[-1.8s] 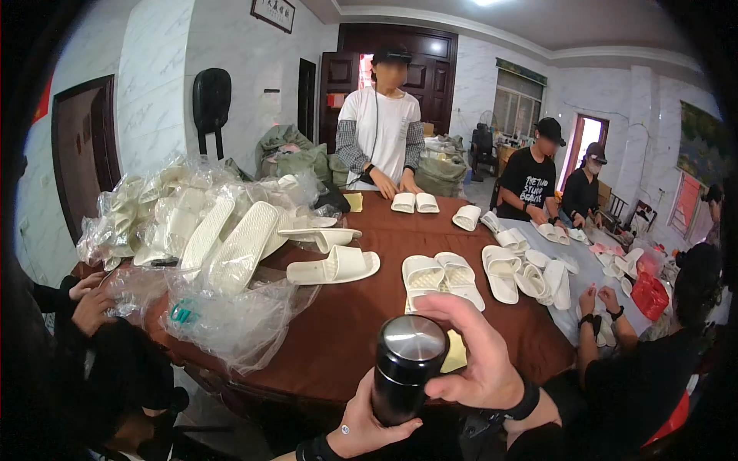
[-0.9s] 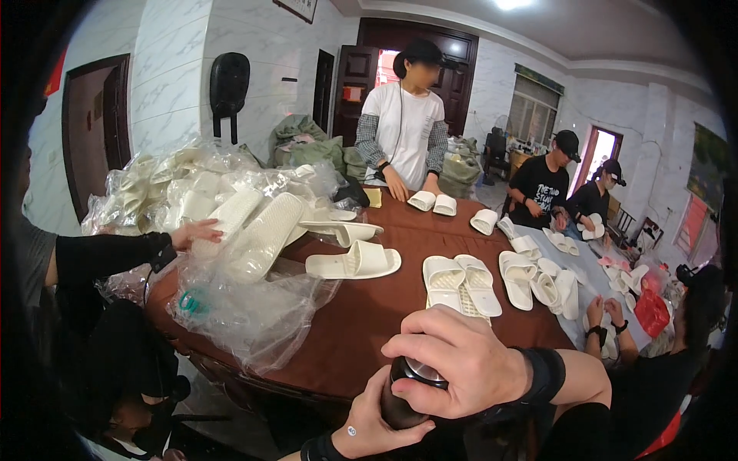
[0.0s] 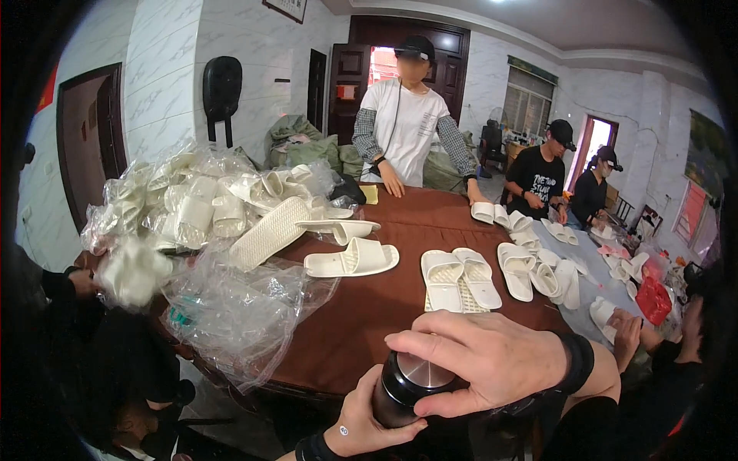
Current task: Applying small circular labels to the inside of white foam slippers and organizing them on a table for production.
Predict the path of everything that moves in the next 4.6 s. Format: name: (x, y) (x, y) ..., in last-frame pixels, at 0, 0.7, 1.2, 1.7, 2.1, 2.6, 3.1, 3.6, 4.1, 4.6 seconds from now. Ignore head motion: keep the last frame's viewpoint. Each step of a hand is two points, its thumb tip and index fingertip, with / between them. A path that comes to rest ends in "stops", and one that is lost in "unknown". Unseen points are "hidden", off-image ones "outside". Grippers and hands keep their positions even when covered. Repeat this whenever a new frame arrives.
black thermos bottle: (397, 405) (394, 400) (392, 405) (388, 409) (387, 421) (387, 428) (383, 406) (397, 415) (400, 427) (394, 416)
black and steel thermos lid: (419, 373) (420, 361) (427, 367) (429, 377) (427, 390) (431, 391) (452, 331) (430, 337) (423, 347) (420, 350)
left hand: (424, 429)/(390, 364) (422, 418)/(385, 362) (423, 422)/(385, 363) (417, 424)/(386, 369) (407, 436)/(394, 379) (405, 452)/(401, 389) (396, 444)/(381, 381) (404, 408)/(399, 368) (399, 425)/(396, 402) (402, 415)/(405, 404)
right hand: (424, 409)/(398, 342) (438, 397)/(401, 353) (439, 403)/(398, 357) (436, 405)/(403, 357) (450, 412)/(395, 390) (461, 413)/(416, 413) (466, 367)/(429, 300) (461, 319)/(416, 320) (449, 332)/(412, 338) (448, 335)/(410, 337)

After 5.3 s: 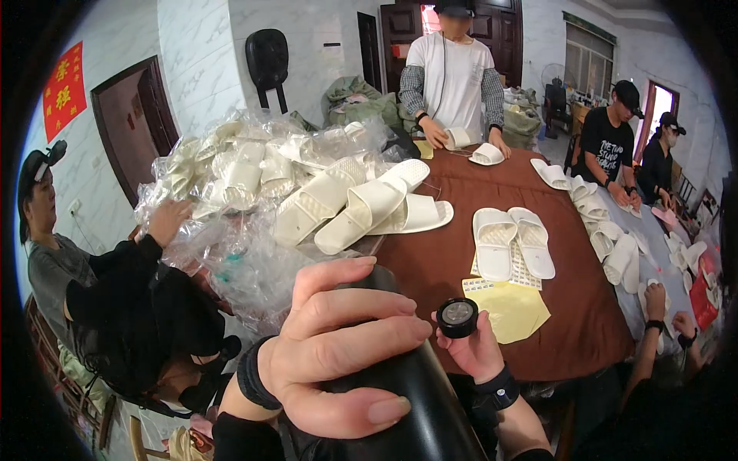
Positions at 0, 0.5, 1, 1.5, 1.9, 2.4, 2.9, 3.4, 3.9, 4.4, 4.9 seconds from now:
black thermos bottle: (390, 380) (395, 382) (399, 384) (404, 385) (407, 391) (416, 382) (415, 375) (417, 369) (414, 369) (412, 371) (416, 397)

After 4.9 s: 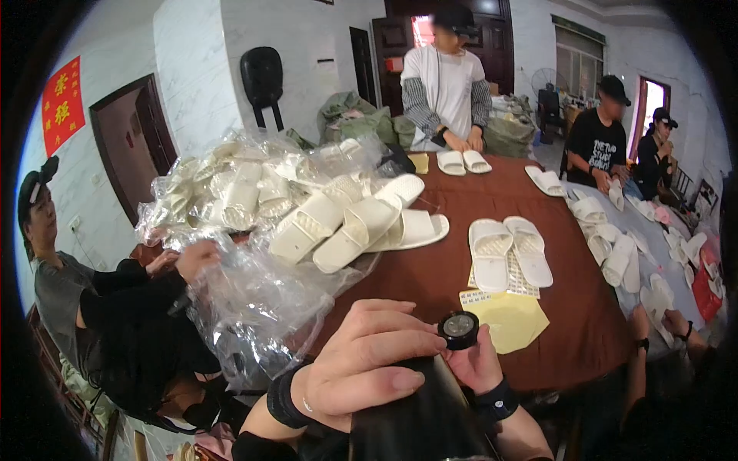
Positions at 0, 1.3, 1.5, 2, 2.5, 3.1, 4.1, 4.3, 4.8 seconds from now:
black thermos bottle: (406, 409) (412, 381) (413, 382) (413, 383) (391, 410) (386, 367) (392, 342) (390, 343) (381, 345)
black and steel thermos lid: (459, 330) (428, 361) (423, 363) (422, 360) (402, 388) (394, 345) (425, 314) (396, 324) (374, 330)
left hand: (415, 405)/(416, 375) (421, 413)/(417, 339) (419, 414)/(422, 341) (422, 418)/(426, 340) (396, 441)/(421, 371) (415, 396)/(388, 325) (400, 376)/(380, 314) (397, 375)/(378, 313) (392, 376)/(369, 318)
right hand: (488, 320)/(451, 317) (450, 381)/(386, 351) (444, 384)/(379, 360) (419, 394)/(375, 358) (389, 421)/(354, 399) (395, 382)/(363, 326) (425, 370)/(374, 304) (425, 369)/(377, 303) (377, 361)/(354, 303)

